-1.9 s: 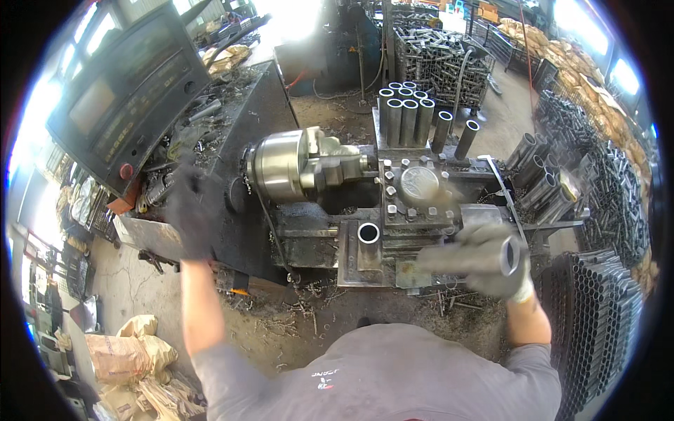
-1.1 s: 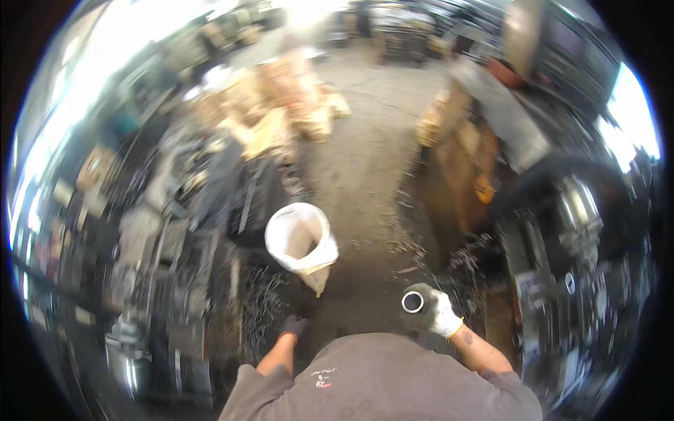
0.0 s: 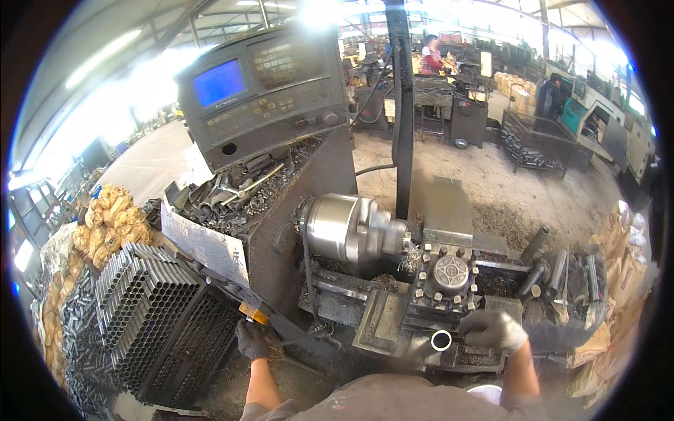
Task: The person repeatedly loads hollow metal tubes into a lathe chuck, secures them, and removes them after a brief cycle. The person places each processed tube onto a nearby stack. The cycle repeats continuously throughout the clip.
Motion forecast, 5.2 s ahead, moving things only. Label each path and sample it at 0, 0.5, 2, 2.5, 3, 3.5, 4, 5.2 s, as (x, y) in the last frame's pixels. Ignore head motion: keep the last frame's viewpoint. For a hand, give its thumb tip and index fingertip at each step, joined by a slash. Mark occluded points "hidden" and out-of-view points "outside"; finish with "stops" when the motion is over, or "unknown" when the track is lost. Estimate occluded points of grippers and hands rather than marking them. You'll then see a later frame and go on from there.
hollow metal tube: (433, 346) (433, 346) (433, 346) (433, 346) (433, 346) (432, 343) (430, 226) (380, 232)
hollow metal tube: hidden (390, 238) (404, 238) (476, 289) (537, 335) hidden hidden hidden
left hand: (249, 322)/(244, 321) (279, 345)/(278, 343) (397, 268)/(404, 243) (407, 243)/(410, 220) (391, 269)/(401, 244) (370, 306)/(367, 307) (278, 326)/(285, 328) (266, 276)/(251, 263)
right hand: (467, 342)/(465, 327) (412, 236)/(413, 231) (406, 257)/(416, 250) (424, 247)/(431, 248) (527, 355)/(540, 348) (428, 350)/(435, 327) (456, 239)/(459, 234) (456, 310)/(447, 295)

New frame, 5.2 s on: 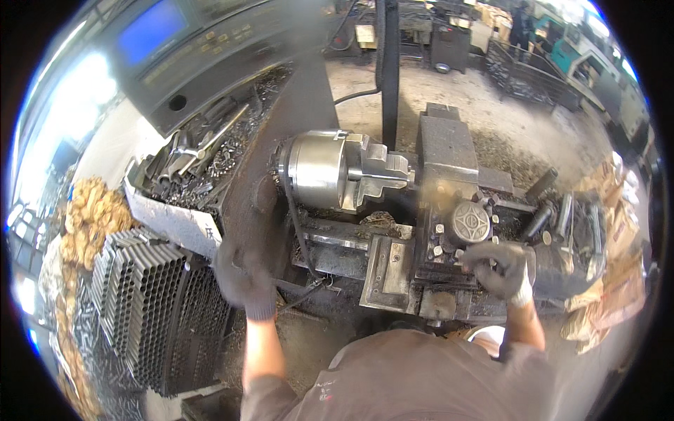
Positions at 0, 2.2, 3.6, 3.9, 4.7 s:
left hand: (249, 251)/(229, 239) (253, 414)/(262, 414) outside outside outside
right hand: (479, 268)/(468, 252) (141, 272)/(136, 270) unknown

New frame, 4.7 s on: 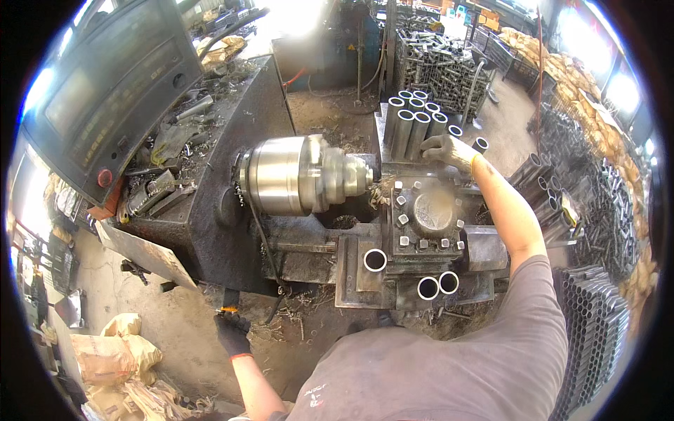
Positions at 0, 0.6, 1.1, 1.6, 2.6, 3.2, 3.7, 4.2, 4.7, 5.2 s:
hollow metal tube: (374, 267) (374, 267) (374, 267) (374, 267) (384, 181) (353, 181) (359, 174) (359, 174) hidden hidden
hollow metal tube: (364, 177) (364, 177) (411, 171) (447, 167) hidden hidden (473, 147) (485, 290) (385, 369) outside
left hand: (218, 313)/(230, 318) (324, 266)/(318, 259) (372, 174)/(370, 157) (367, 259)/(358, 232) (236, 306)/(248, 305) (208, 315)/(219, 322) (159, 208)/(137, 195) (293, 277)/(282, 215) (329, 402)/(323, 403) outside
right hand: (424, 157)/(420, 149) (376, 185)/(380, 178) (391, 184)/(378, 184) (441, 183)/(438, 169) (405, 190)/(409, 181) (385, 187)/(367, 164) (465, 155)/(470, 144) (463, 308)/(456, 269) (377, 377)/(362, 366) outside

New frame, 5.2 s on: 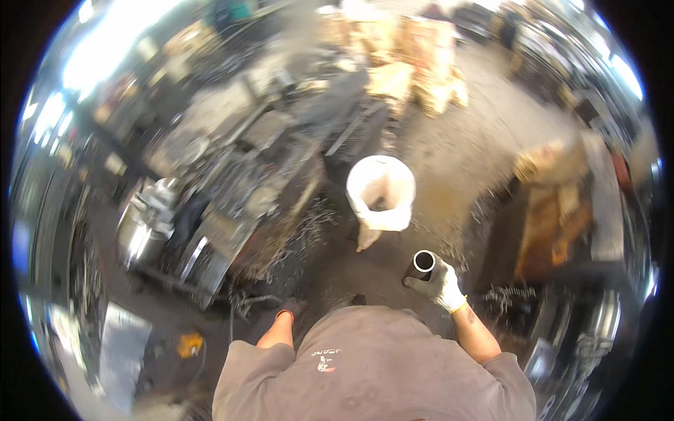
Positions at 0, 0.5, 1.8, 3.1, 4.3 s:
hollow metal tube: hidden hidden (177, 200) (356, 151) hidden
hollow metal tube: (420, 267) (265, 198) (250, 189) (250, 189) (189, 164)
left hand: (308, 301)/(303, 304) (283, 349)/(281, 350) (301, 323)/(301, 328) (285, 325)/(284, 325) (276, 350)/(271, 351)
right hand: (409, 283)/(417, 262) (269, 217)/(261, 197) (193, 188)/(192, 183) (352, 156)/(360, 157) (208, 148)/(202, 144)

